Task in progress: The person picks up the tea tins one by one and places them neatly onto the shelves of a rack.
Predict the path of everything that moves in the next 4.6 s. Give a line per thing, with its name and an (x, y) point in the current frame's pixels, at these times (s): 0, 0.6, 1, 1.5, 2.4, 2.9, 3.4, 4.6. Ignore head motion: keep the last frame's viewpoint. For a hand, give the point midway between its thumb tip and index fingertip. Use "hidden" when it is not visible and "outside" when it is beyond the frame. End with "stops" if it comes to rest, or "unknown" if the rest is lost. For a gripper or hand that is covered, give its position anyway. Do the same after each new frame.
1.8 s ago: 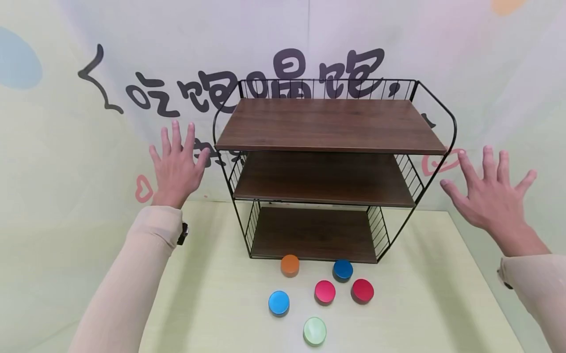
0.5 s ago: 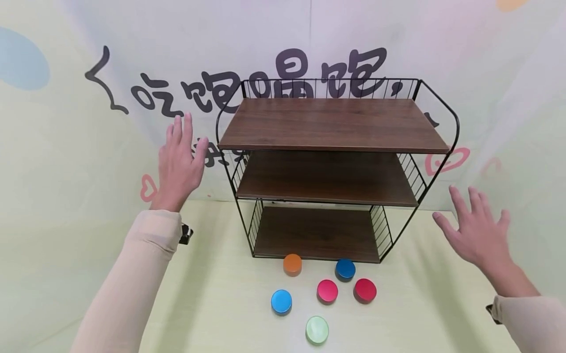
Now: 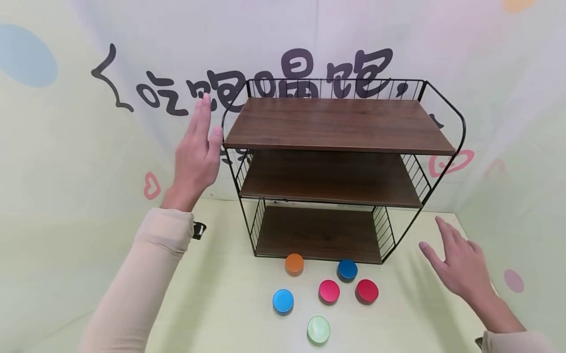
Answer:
red round tea tin: (367, 291) (367, 291) (367, 291) (366, 290) (368, 290) (373, 282) (369, 265) (389, 208)
left hand: (206, 112) (225, 115) (224, 118) (226, 123) stops
right hand: (422, 230) (386, 263) (365, 282) (357, 292) (359, 293) (361, 284) (361, 269) (382, 213)

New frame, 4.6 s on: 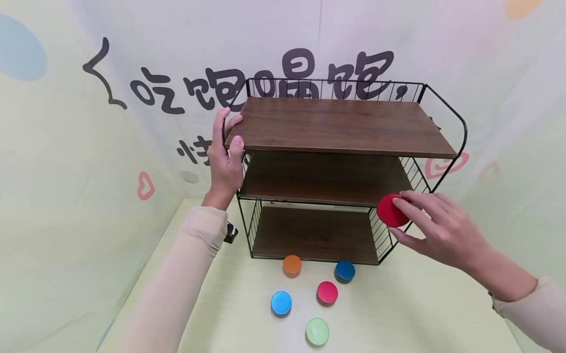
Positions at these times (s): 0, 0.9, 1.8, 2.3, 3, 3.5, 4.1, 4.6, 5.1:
red round tea tin: (394, 211) (426, 162) (445, 129) stops
right hand: (386, 216) (419, 167) (439, 130) (439, 127) (445, 127) (458, 142) (439, 186) (420, 212) (404, 237)

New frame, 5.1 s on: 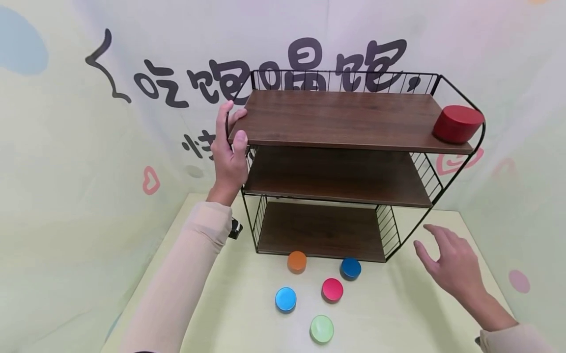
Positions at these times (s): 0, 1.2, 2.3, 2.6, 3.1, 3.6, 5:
dark blue round tea tin: (350, 269) (350, 269) (352, 267) (353, 268) (355, 266) (353, 265) (371, 240)
right hand: (413, 236) (348, 264) (340, 268) (341, 268) (342, 267) (339, 265) (361, 241)

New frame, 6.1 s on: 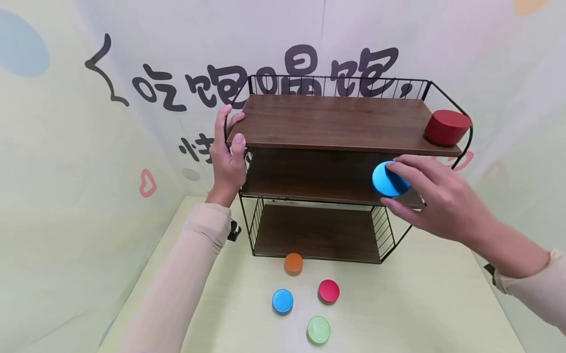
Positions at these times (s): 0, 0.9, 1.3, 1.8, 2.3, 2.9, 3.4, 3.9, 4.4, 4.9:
dark blue round tea tin: (391, 179) (403, 131) (407, 126) stops
right hand: (379, 186) (393, 133) (395, 127) (397, 124) (397, 122) (391, 156) (363, 204) (358, 218) (346, 241) (331, 266)

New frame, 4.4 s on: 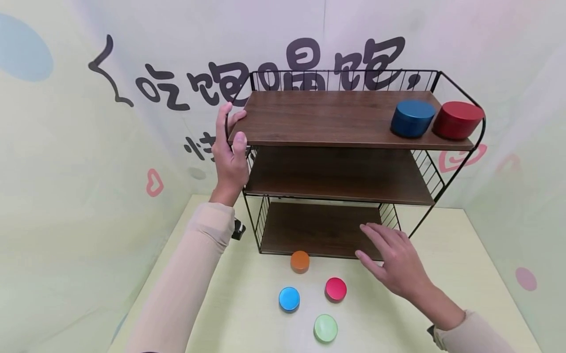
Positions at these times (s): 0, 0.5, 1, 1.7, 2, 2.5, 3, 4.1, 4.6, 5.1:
red round tea tin: (335, 289) (335, 289) (335, 289) (334, 289) (335, 289) (336, 286) (336, 279) (342, 250) (346, 232) (347, 199)
right hand: (351, 240) (337, 265) (325, 286) (324, 290) (324, 290) (325, 287) (327, 280) (332, 254) (335, 237) (336, 204)

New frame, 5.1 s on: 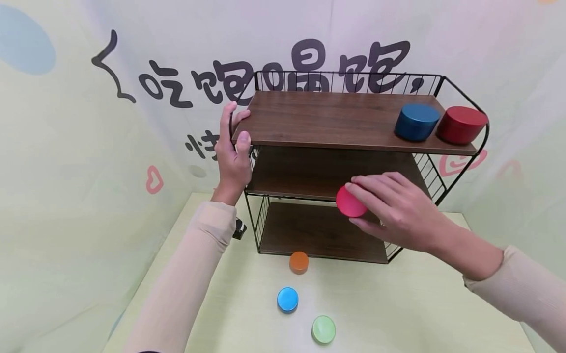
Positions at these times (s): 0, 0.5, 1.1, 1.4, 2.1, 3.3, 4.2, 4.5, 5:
red round tea tin: (353, 200) (365, 163) (368, 131) (370, 122) stops
right hand: (340, 205) (352, 167) (354, 133) (359, 122) (358, 117) (351, 203) (319, 264) (310, 286) (307, 308)

